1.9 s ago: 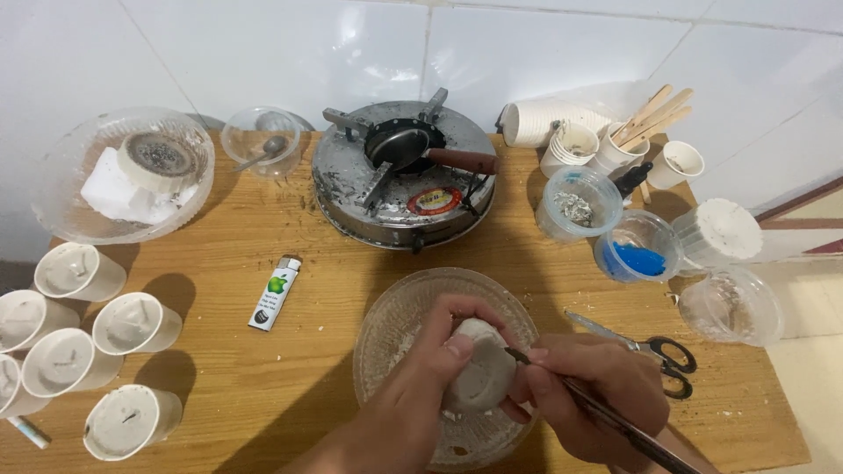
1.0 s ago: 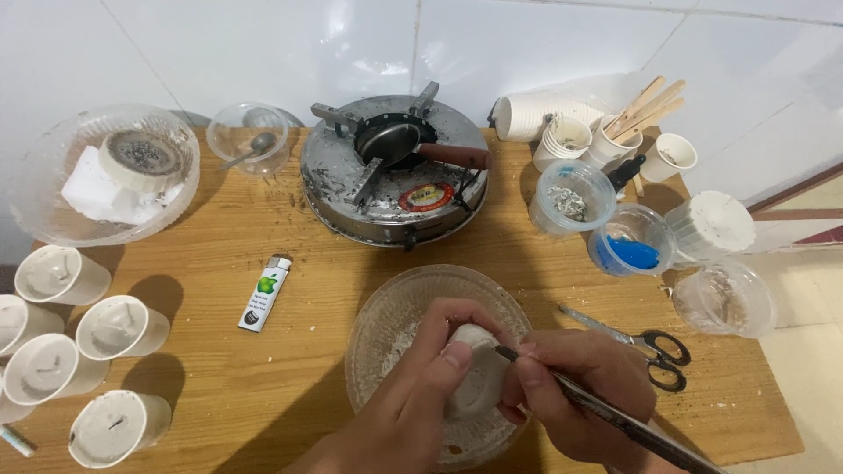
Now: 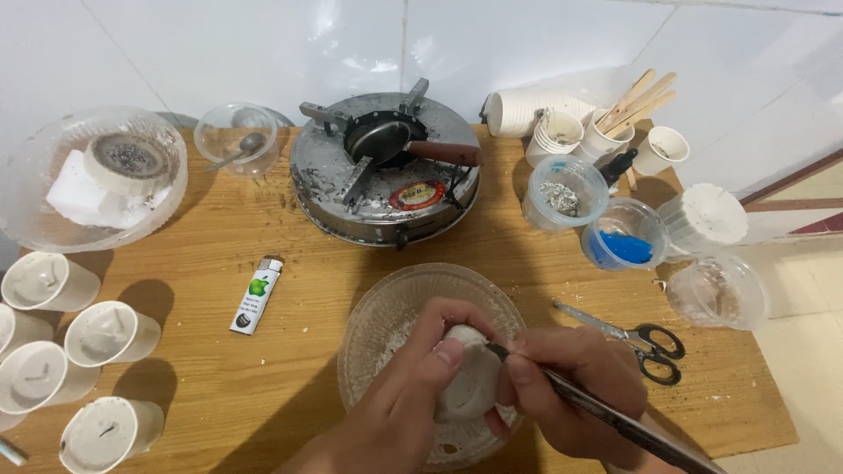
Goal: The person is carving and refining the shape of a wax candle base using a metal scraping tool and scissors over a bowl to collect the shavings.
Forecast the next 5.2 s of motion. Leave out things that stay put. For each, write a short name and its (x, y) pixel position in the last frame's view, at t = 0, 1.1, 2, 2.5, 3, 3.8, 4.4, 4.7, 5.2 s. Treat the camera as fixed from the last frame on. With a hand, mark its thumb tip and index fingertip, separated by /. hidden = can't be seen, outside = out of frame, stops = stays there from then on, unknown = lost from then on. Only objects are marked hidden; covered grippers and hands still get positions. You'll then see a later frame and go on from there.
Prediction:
slim metal craft knife: (602, 409) (600, 416) (579, 418) (579, 418) (579, 423) stops
left hand: (457, 339)/(493, 341) (459, 344)/(494, 343) (462, 343)/(495, 345) (464, 345)/(498, 346) (467, 347)/(498, 352) stops
right hand: (519, 362)/(522, 343) (511, 365)/(524, 400) (510, 369)/(517, 363) (509, 368)/(513, 364) (508, 373)/(516, 370) (513, 374)/(519, 370) (513, 376)/(516, 369) (515, 374)/(516, 369) (515, 374)/(521, 374)

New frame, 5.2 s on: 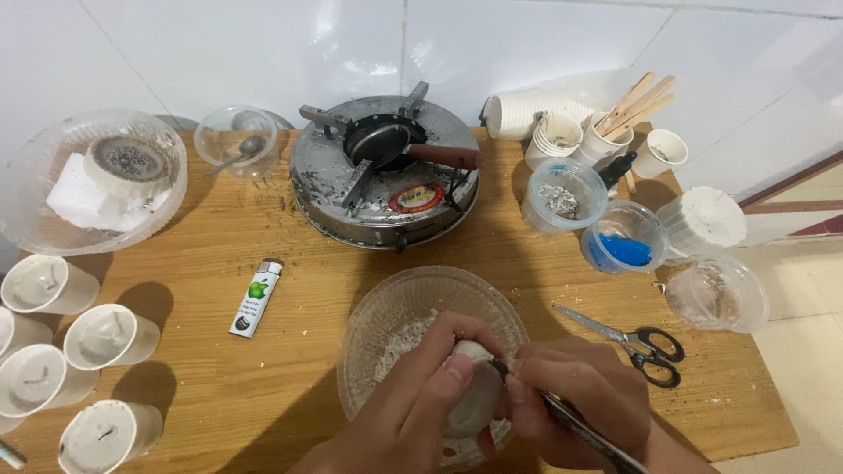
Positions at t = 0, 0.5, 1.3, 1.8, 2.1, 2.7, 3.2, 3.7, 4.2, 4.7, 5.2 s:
white wax disc: (473, 388) (476, 377) (476, 375) (466, 374) (459, 368) (474, 367) (476, 367) (477, 367) (478, 368) (477, 369) (471, 369)
slim metal craft knife: (581, 427) (615, 424) (602, 430) (652, 408) (646, 405) (620, 438) (577, 439) (575, 439) (580, 436) (583, 437) (590, 432)
left hand: (468, 352)/(500, 359) (457, 356)/(500, 343) (466, 373)/(509, 339) (446, 333)/(490, 341) (425, 322)/(487, 341) (447, 344)/(501, 329) (451, 344)/(498, 333) (451, 355)/(500, 337) (460, 351)/(500, 336) (459, 356)/(498, 332) (450, 361)/(496, 333)
right hand: (514, 376)/(520, 376) (533, 374)/(542, 365) (542, 373)/(547, 358) (545, 359)/(540, 347) (532, 378)/(531, 360) (501, 410)/(491, 388) (498, 410)/(488, 400) (495, 403)/(487, 394) (502, 402)/(497, 390) (503, 402)/(502, 386) (512, 400)/(508, 384)

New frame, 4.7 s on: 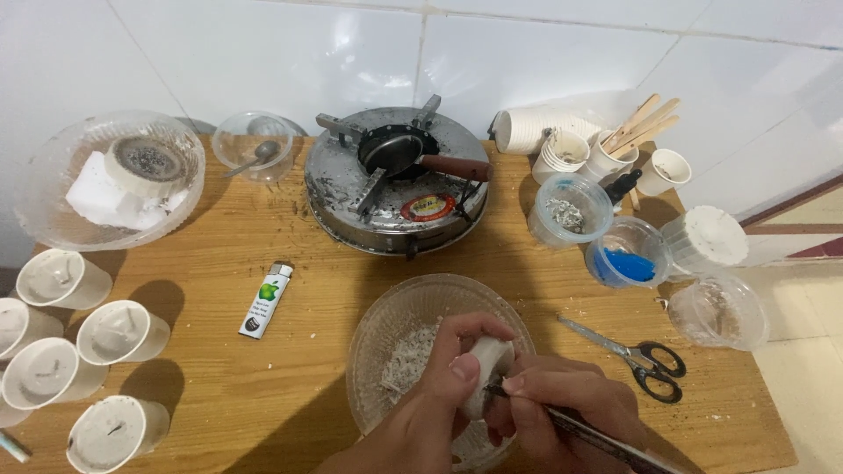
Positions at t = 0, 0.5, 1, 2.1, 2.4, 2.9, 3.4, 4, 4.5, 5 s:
white wax disc: (486, 373) (482, 372) (483, 373) (479, 377) (457, 371) (429, 347) (428, 331) (413, 274) (385, 267) (404, 275)
slim metal craft knife: (595, 437) (601, 433) (597, 437) (630, 442) (699, 416) (652, 346) (645, 306) (619, 333) (579, 258) (520, 235)
left hand: (470, 359)/(506, 338) (463, 363)/(506, 338) (465, 362)/(502, 344) (459, 347)/(501, 340) (422, 303)/(487, 329) (458, 319)/(447, 329) (411, 289)/(439, 294) (418, 292)/(411, 248) (378, 286)/(390, 241) (398, 282)/(400, 256)
right hand: (517, 403)/(516, 386) (526, 401)/(522, 385) (512, 397)/(508, 385) (544, 405)/(537, 391) (599, 364)/(594, 357) (560, 287)/(587, 283) (587, 275)/(560, 261) (559, 313)/(548, 292) (579, 245)/(551, 199) (532, 226)/(481, 225)

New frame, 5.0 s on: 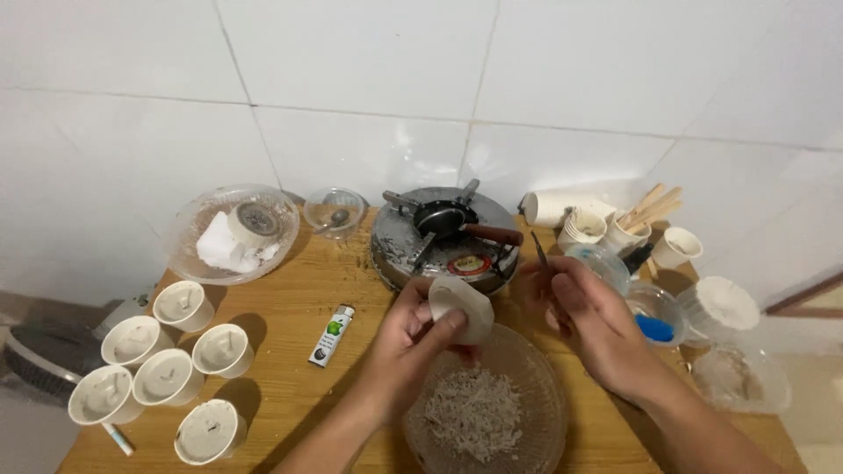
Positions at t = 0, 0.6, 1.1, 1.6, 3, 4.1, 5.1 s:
white wax disc: (461, 309) (480, 333) (480, 333) (511, 336) (510, 338) (506, 344) (427, 299)
slim metal craft knife: (551, 283) (531, 327) (510, 352) (521, 365) (538, 372) (533, 360) (591, 347)
left hand: (458, 313)/(457, 296) (490, 351)/(493, 305) (491, 347)/(487, 306) (497, 343)/(505, 300) (493, 345)/(501, 307) (489, 348)/(499, 308) (444, 303)/(440, 276)
right hand: (560, 276)/(520, 276) (546, 337)/(536, 358) (519, 357)/(518, 289) (516, 367)/(516, 298) (525, 364)/(500, 305) (533, 356)/(503, 308) (581, 365)/(577, 340)

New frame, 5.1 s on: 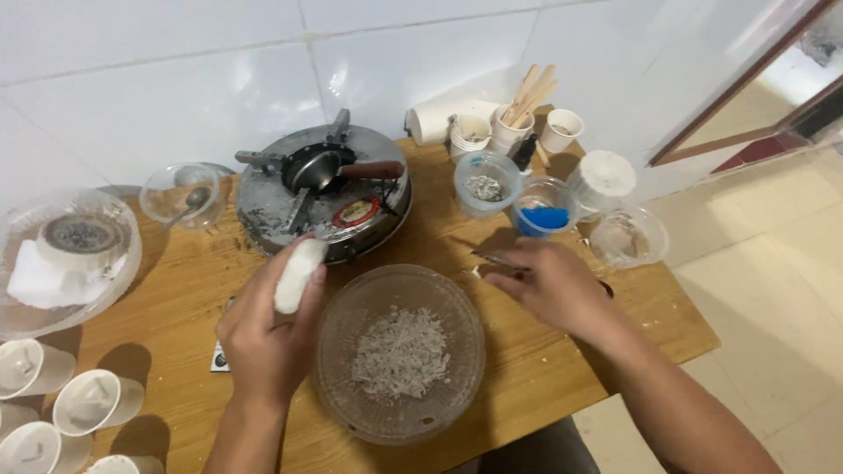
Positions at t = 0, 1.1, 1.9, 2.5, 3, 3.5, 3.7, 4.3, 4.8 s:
white wax disc: (299, 275) (269, 269) (254, 334) (296, 434) (283, 440) outside outside outside outside
slim metal craft knife: (495, 259) (423, 285) (645, 344) (605, 330) (610, 338) stops
clear plastic bowl of shavings: (400, 353) (400, 353) (400, 353) (400, 353) (396, 378) outside outside outside outside
left hand: (321, 272)/(305, 245) (290, 264)/(272, 260) (288, 318)/(246, 260) (339, 396)/(317, 405) (327, 421)/(301, 412) outside outside outside outside
right hand: (488, 281)/(481, 257) (441, 311)/(473, 316) (663, 362)/(645, 331) (634, 344)/(626, 321) (630, 320)/(619, 300) (472, 328)/(461, 271) (487, 435)/(463, 363) (613, 401)/(591, 351) (557, 414)/(544, 354)

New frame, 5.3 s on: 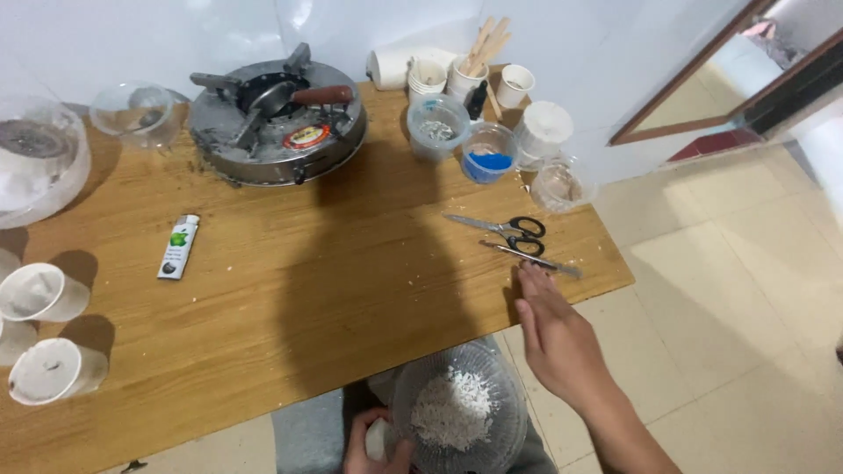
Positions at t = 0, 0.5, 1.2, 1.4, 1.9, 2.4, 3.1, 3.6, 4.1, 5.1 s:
white wax disc: (378, 440) (374, 435) (371, 436) (364, 435) (352, 442) (340, 457) outside (244, 320) (184, 262) (302, 161)
slim metal craft knife: (532, 258) (532, 258) (532, 258) (532, 258) (532, 258) (532, 258) (532, 258) (532, 258) (532, 258) (432, 145)
clear plastic bowl of shavings: (460, 409) (455, 410) (454, 409) (446, 409) (436, 414) (426, 426) (393, 453) (353, 309) (356, 254) (356, 254)
left hand: (410, 439)/(395, 420) (406, 434)/(391, 417) (401, 438)/(386, 417) (392, 441)/(377, 420) (377, 447)/(364, 427) (370, 453)/(359, 436) outside (279, 331)/(277, 310) (227, 243)/(221, 238) (286, 141)/(320, 124)
right hand: (518, 307)/(519, 272) (446, 297)/(439, 252) (404, 319)/(390, 292) (415, 297)/(409, 285) (419, 335)/(401, 299) (432, 370)/(413, 329) outside (360, 319)/(333, 319) (498, 230)/(492, 231) (438, 137)/(426, 123)

